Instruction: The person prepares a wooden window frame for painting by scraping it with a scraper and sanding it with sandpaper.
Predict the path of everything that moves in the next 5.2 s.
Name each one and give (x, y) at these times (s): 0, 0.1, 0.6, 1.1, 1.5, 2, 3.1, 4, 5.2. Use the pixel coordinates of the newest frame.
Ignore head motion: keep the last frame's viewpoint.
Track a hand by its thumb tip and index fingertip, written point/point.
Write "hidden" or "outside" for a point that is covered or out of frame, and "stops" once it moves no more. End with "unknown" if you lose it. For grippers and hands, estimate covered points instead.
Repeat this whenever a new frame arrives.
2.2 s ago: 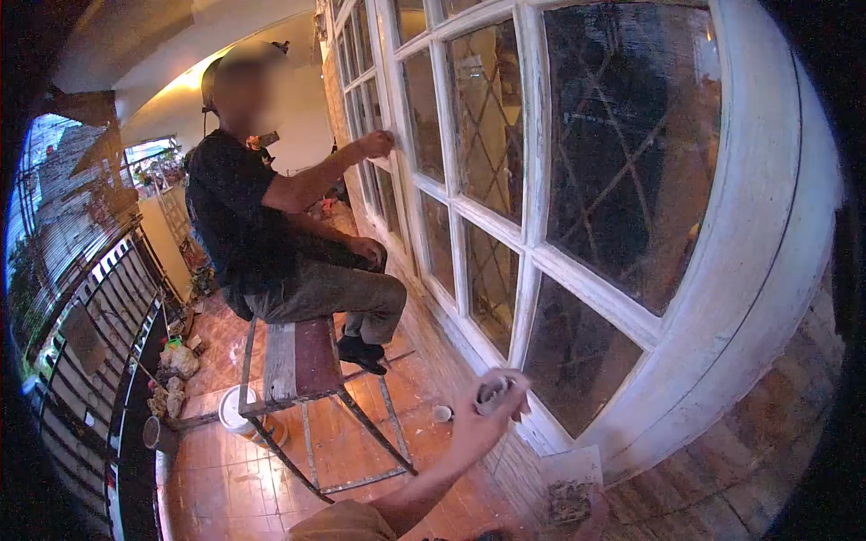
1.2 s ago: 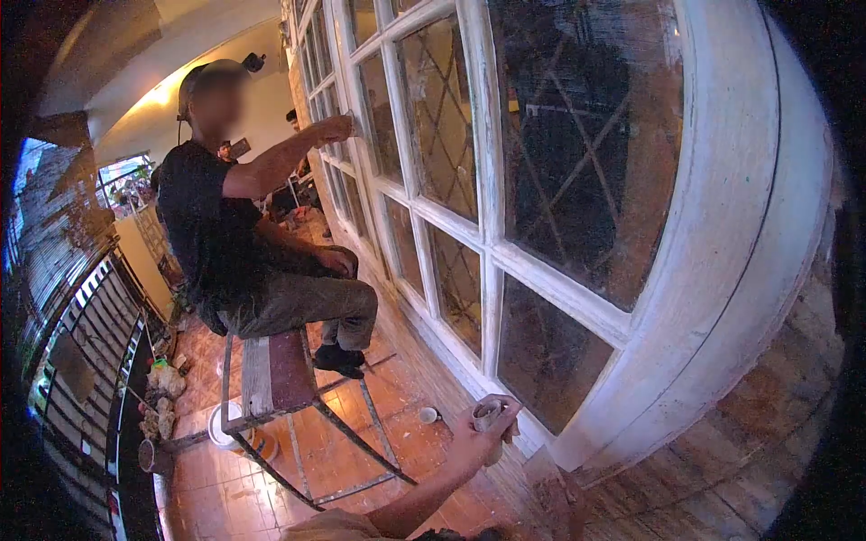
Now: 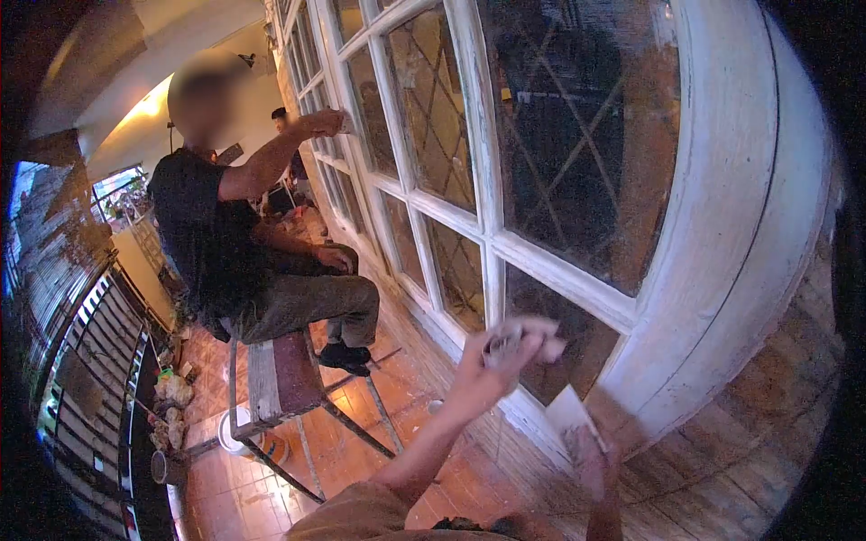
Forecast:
rolled piece of sandpaper: (506, 345) (509, 304) (548, 287) (480, 270) (399, 183) (389, 151) (397, 162) (350, 193) (354, 201)
flat white scraper: (574, 425) (585, 413) (587, 419) (571, 402) (535, 397) (535, 392) (568, 361) (393, 170) (421, 77)
left hand: (536, 336)/(546, 325) (548, 287)/(564, 278) (591, 280)/(607, 265) (502, 249)/(490, 211) (405, 162)/(388, 151) (394, 137)/(373, 130) (405, 147)/(387, 137) (363, 181)/(351, 169) (363, 186)/(351, 174)
right hand: (570, 445)/(570, 433) (593, 427)/(594, 417) (604, 425)/(608, 414) (585, 410)/(588, 394) (546, 406)/(554, 388) (543, 402)/(552, 386) (583, 370)/(584, 356) (392, 174)/(396, 160) (421, 73)/(433, 59)

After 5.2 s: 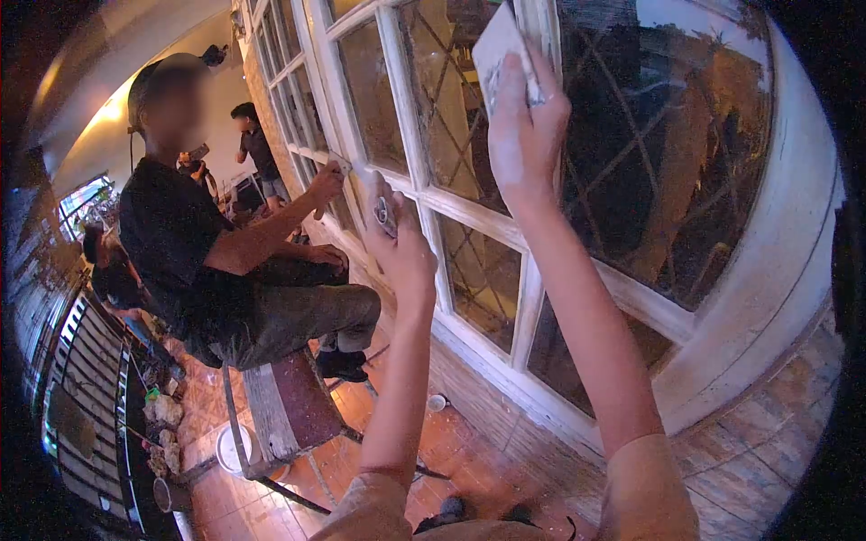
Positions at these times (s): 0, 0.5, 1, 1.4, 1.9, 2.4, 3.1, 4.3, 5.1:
rolled piece of sandpaper: (386, 212) (403, 217) (338, 181) (379, 131) (549, 346) (689, 409) (715, 354) (708, 352) (742, 313)
flat white scraper: (503, 61) (486, 134) (550, 157) (549, 247) (667, 373) (759, 356) (757, 352) (752, 345) (787, 320)
left hand: (400, 194)/(378, 177) (419, 200)/(403, 178) (347, 159)/(332, 149) (400, 80)/(346, 29) (573, 328)/(573, 293) (712, 418)/(723, 365) (737, 344)/(740, 325) (729, 339)/(729, 327) (765, 307)/(761, 294)
right hand: (512, 56)/(515, 40) (492, 127)/(487, 112) (562, 163)/(562, 134) (564, 250)/(561, 226) (682, 385)/(678, 362) (722, 411)/(749, 369) (737, 372)/(755, 335) (733, 375)/(742, 346) (761, 352)/(780, 316)

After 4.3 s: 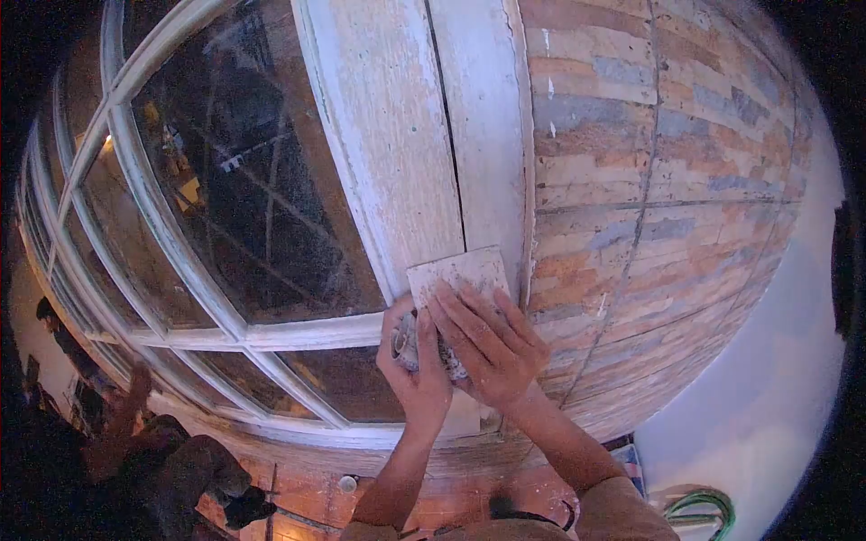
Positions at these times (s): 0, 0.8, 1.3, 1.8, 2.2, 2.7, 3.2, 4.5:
rolled piece of sandpaper: (405, 342) (396, 291) (405, 308) (387, 290) (392, 291) (390, 310) (343, 488) (407, 474)
flat white scraper: (459, 298) (464, 253) (469, 273) (458, 273) (451, 270) (444, 282) (431, 473) (522, 416)
left hand: (420, 314)/(419, 301) (418, 265)/(415, 253) (421, 277)/(423, 262) (413, 272)/(420, 262) (410, 273)/(413, 262) (399, 304)/(403, 282) (348, 483)/(345, 473) (423, 463)/(418, 445)
right hand: (456, 340)/(442, 309) (455, 306)/(445, 259) (459, 327)/(447, 278) (441, 326)/(433, 274) (443, 322)/(434, 271) (460, 313)/(438, 280) (453, 455)/(451, 442) (527, 430)/(501, 405)

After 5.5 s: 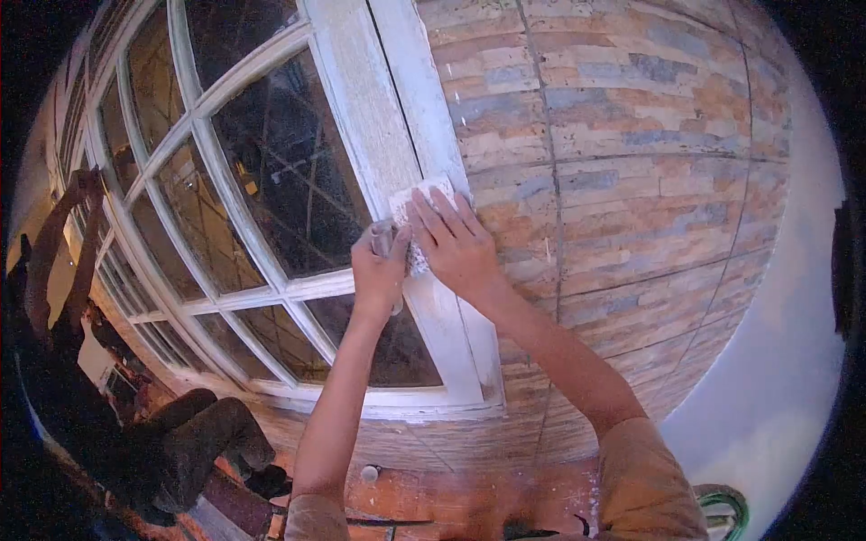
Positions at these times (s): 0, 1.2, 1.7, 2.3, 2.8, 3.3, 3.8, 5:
rolled piece of sandpaper: (383, 238) (398, 239) (392, 219) (369, 258) (306, 398) (333, 503) (330, 536) hidden
flat white scraper: (428, 220) (427, 222) (420, 200) (413, 231) (373, 345) (397, 430) (388, 488) hidden
left hand: (407, 229)/(407, 232) (408, 230)/(398, 236) (403, 211)/(397, 217) (389, 245)/(389, 243) (321, 385)/(324, 385) (340, 490)/(342, 491) (336, 526)/(337, 525) outside
right hand: (424, 237)/(419, 210) (442, 239)/(415, 211) (436, 217)/(407, 188) (433, 248)/(403, 217) (391, 351)/(366, 334) (399, 434)/(396, 427) (386, 492)/(387, 484) outside

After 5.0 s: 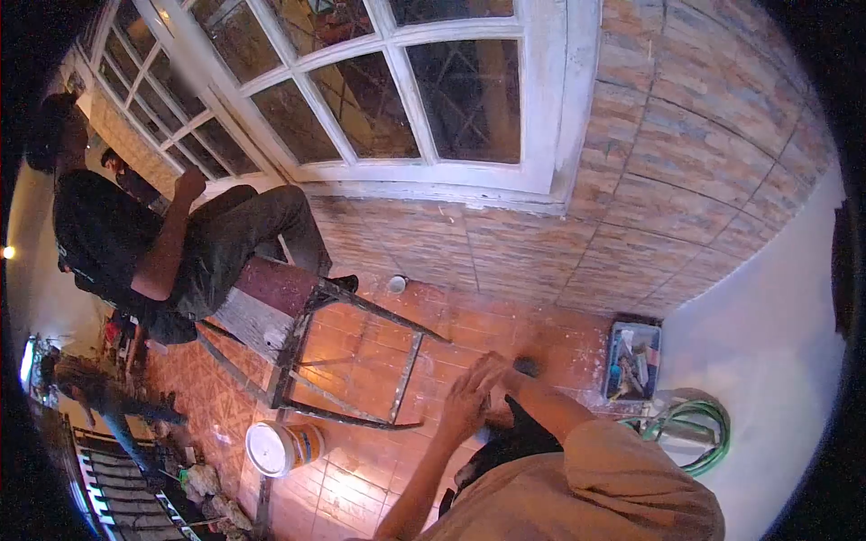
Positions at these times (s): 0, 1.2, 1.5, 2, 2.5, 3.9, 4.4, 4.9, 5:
rolled piece of sandpaper: hidden hidden (415, 385) (431, 353) (450, 362) (471, 349) (471, 352) (462, 355) (458, 355)
flat white scraper: hidden (461, 374) (471, 343) (477, 296) (488, 313) (521, 306) (522, 310) (509, 314) (503, 310)
left hand: (485, 398)/(500, 371) (408, 392)/(399, 372) (418, 382)/(402, 371) (433, 345)/(413, 340) (452, 354)/(433, 350) (477, 343)/(461, 336) (476, 347)/(462, 341) (467, 349)/(453, 344) (464, 342)/(450, 340)
right hand: (488, 382)/(491, 375) (466, 376)/(465, 369) (470, 349)/(473, 340) (477, 298)/(475, 296) (485, 311)/(482, 311) (524, 307)/(518, 304) (524, 312)/(518, 308) (508, 314)/(503, 311) (503, 310)/(498, 308)

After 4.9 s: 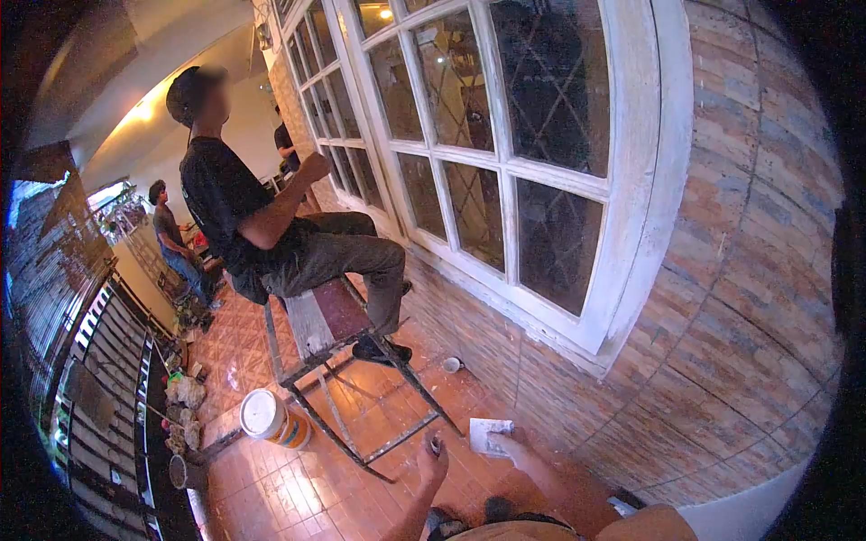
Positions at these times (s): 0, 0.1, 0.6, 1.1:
rolled piece of sandpaper: (434, 442) (429, 441) (450, 397) (480, 331)
flat white scraper: (491, 436) (489, 430) (520, 374) (616, 244)
left hand: (441, 441)/(434, 431) (439, 434)/(432, 426) (460, 395)/(459, 382) (493, 334)/(493, 319)
right hand: (489, 436)/(490, 431) (487, 430)/(487, 426) (518, 376)/(519, 373) (613, 256)/(616, 215)

